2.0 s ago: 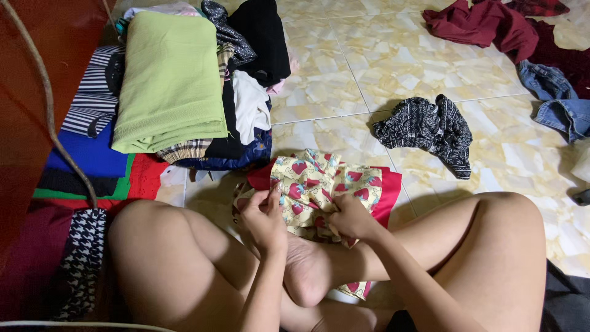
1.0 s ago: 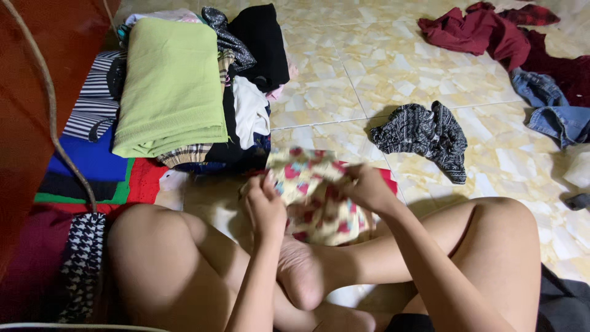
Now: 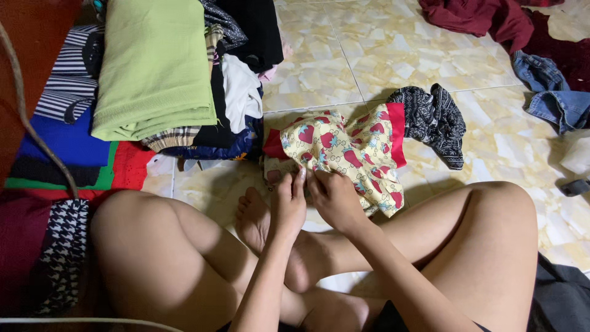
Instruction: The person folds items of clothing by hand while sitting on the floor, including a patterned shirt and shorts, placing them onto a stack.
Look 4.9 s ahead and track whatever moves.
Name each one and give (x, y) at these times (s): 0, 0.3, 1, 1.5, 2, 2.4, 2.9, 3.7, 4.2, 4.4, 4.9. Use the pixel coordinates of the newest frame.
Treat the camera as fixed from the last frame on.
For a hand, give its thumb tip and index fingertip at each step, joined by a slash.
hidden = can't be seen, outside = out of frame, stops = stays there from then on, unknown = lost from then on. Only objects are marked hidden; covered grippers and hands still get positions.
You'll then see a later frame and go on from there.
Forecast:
yellow strawberry-print shirt with red collar: (339, 155) (337, 155) (338, 156) (337, 161) (338, 160) (338, 161) (339, 160) (339, 160) (375, 178) (357, 186) (372, 182)
left hand: (304, 175)/(304, 189) (299, 177)/(303, 188) (300, 177)/(302, 186) (296, 182)/(298, 190) (302, 189)/(305, 187) (299, 185)/(302, 183) (311, 185)/(317, 189) (340, 219)/(341, 197) (347, 209)/(333, 197) (320, 178)/(306, 186) (243, 181)/(243, 184)
right hand: (310, 181)/(317, 197) (307, 183)/(314, 194) (311, 186)/(316, 198) (303, 193)/(303, 207) (310, 196)/(309, 209) (310, 193)/(314, 203) (315, 196)/(319, 208) (387, 179)/(382, 177) (454, 181)/(465, 218) (347, 259)/(341, 228) (469, 192)/(502, 182)

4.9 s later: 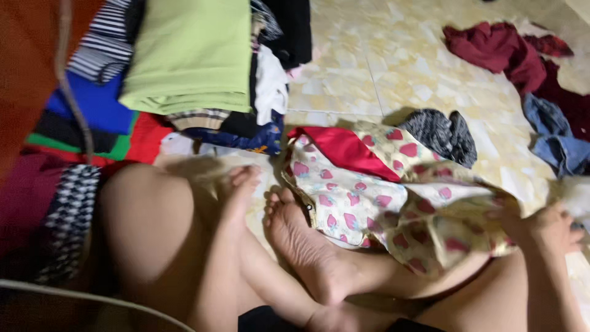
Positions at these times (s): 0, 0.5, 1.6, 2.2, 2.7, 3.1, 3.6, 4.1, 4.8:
yellow strawberry-print shirt with red collar: (383, 194) (374, 195) (377, 154) (367, 179) (374, 183) (360, 181) (372, 183) (362, 172) (365, 178)
left hand: (260, 174)/(259, 177) (297, 190)/(289, 187) (265, 38)/outside (376, 153)/(372, 148) (393, 182)/(373, 175) (373, 207)/(370, 195) (368, 183)/(367, 184) (372, 190)/(373, 177) (372, 197)/(371, 194)
right hand: (480, 218)/(512, 212) (404, 200)/(406, 175) (526, 168)/(518, 171) (400, 169)/(403, 170) (394, 173)/(391, 177) (382, 185)/(381, 191) (385, 177)/(388, 172) (384, 193)/(380, 191) (381, 194)/(379, 192)

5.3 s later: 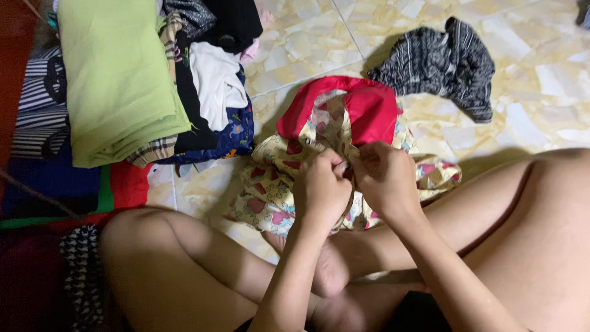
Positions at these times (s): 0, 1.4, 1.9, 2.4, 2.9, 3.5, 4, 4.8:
yellow strawberry-print shirt with red collar: (336, 155) (315, 153) (315, 157) (313, 159) (312, 157) (313, 158) (326, 152) (323, 153)
left hand: (336, 175)/(342, 173) (331, 173)/(332, 173) (330, 182)/(334, 184) (332, 178)/(335, 187) (329, 152)/(340, 180) (353, 168)/(362, 142) (364, 166)/(368, 162) (362, 163)/(366, 158)
right hand: (354, 166)/(358, 160) (346, 172)/(358, 166) (347, 170)/(357, 178) (340, 173)/(352, 181) (348, 181)/(360, 172) (364, 182)/(364, 170) (370, 175)/(368, 167) (368, 172)/(369, 162)

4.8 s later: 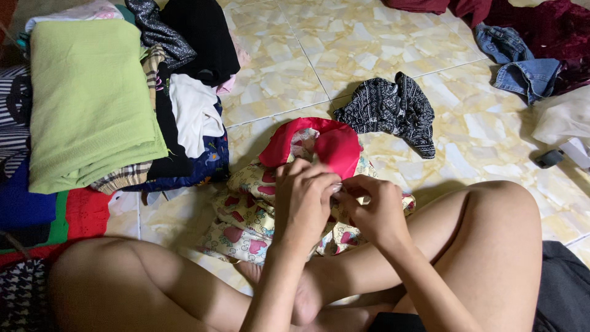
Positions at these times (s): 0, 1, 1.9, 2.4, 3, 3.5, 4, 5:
yellow strawberry-print shirt with red collar: (300, 180) (307, 183) (306, 185) (306, 185) (307, 187) (305, 184) (302, 183) (312, 188)
left hand: (335, 190)/(338, 185) (333, 200)/(333, 203) (312, 199)/(334, 184) (313, 200)/(327, 191) (317, 209)/(332, 197) (326, 210)/(337, 189) (341, 213)/(349, 179) (288, 186)/(284, 179)
right hand: (340, 198)/(340, 190) (342, 202)/(343, 197) (337, 205)/(338, 196) (337, 199)/(336, 197) (341, 206)/(341, 204) (359, 207)/(352, 205) (373, 160)/(374, 165) (338, 163)/(338, 154)

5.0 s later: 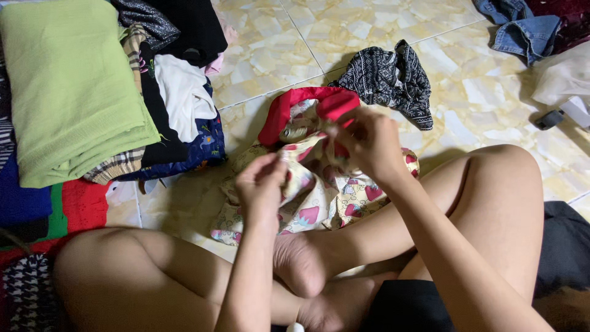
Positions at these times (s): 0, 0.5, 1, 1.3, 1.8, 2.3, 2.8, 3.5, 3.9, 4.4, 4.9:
yellow strawberry-print shirt with red collar: (312, 166) (301, 164) (299, 163) (303, 158) (303, 161) (302, 159) (305, 159) (303, 160) (303, 161) (304, 161) (308, 159)
left hand: (287, 165)/(282, 159) (239, 153)/(231, 153) (281, 164)/(270, 166) (303, 171)/(297, 164) (308, 173)/(304, 166) (308, 176)/(305, 163) (300, 173)/(301, 162) (289, 175)/(293, 169) (294, 178)/(311, 156) (300, 179)/(307, 168) (307, 188)/(308, 166)
right hand: (336, 138)/(335, 129) (332, 169)/(330, 164) (322, 159)/(324, 154) (314, 163)/(317, 156) (314, 165)/(316, 160) (320, 167)/(319, 160) (315, 172)/(313, 164) (307, 184)/(303, 174) (311, 179)/(313, 168) (320, 177)/(320, 173) (327, 173)/(326, 174)

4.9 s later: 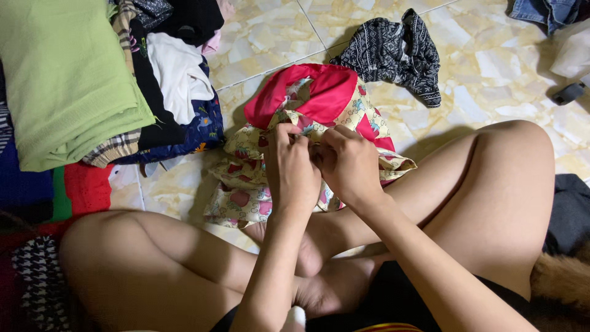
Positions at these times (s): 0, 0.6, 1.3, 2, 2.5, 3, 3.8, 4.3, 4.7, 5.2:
yellow strawberry-print shirt with red collar: (306, 138) (307, 138) (307, 144) (322, 145) (307, 154) (287, 152) (287, 125) (281, 130) stops
left hand: (306, 169)/(307, 146) (315, 176)/(307, 148) (315, 179)/(313, 148) (312, 158)/(316, 163) (257, 145)/(258, 148) (190, 144)/(191, 148) (254, 151)/(255, 156) (285, 166)/(282, 166) (302, 146)/(302, 149) (300, 154)/(310, 152)
right hand: (326, 153)/(325, 154) (323, 163)/(320, 159) (333, 140)/(333, 139) (370, 117)/(373, 116) (362, 158)/(359, 156) (332, 174)/(335, 173) (316, 139)/(316, 138) (322, 133)/(322, 140) (315, 145)/(320, 146) (319, 142)/(319, 141)

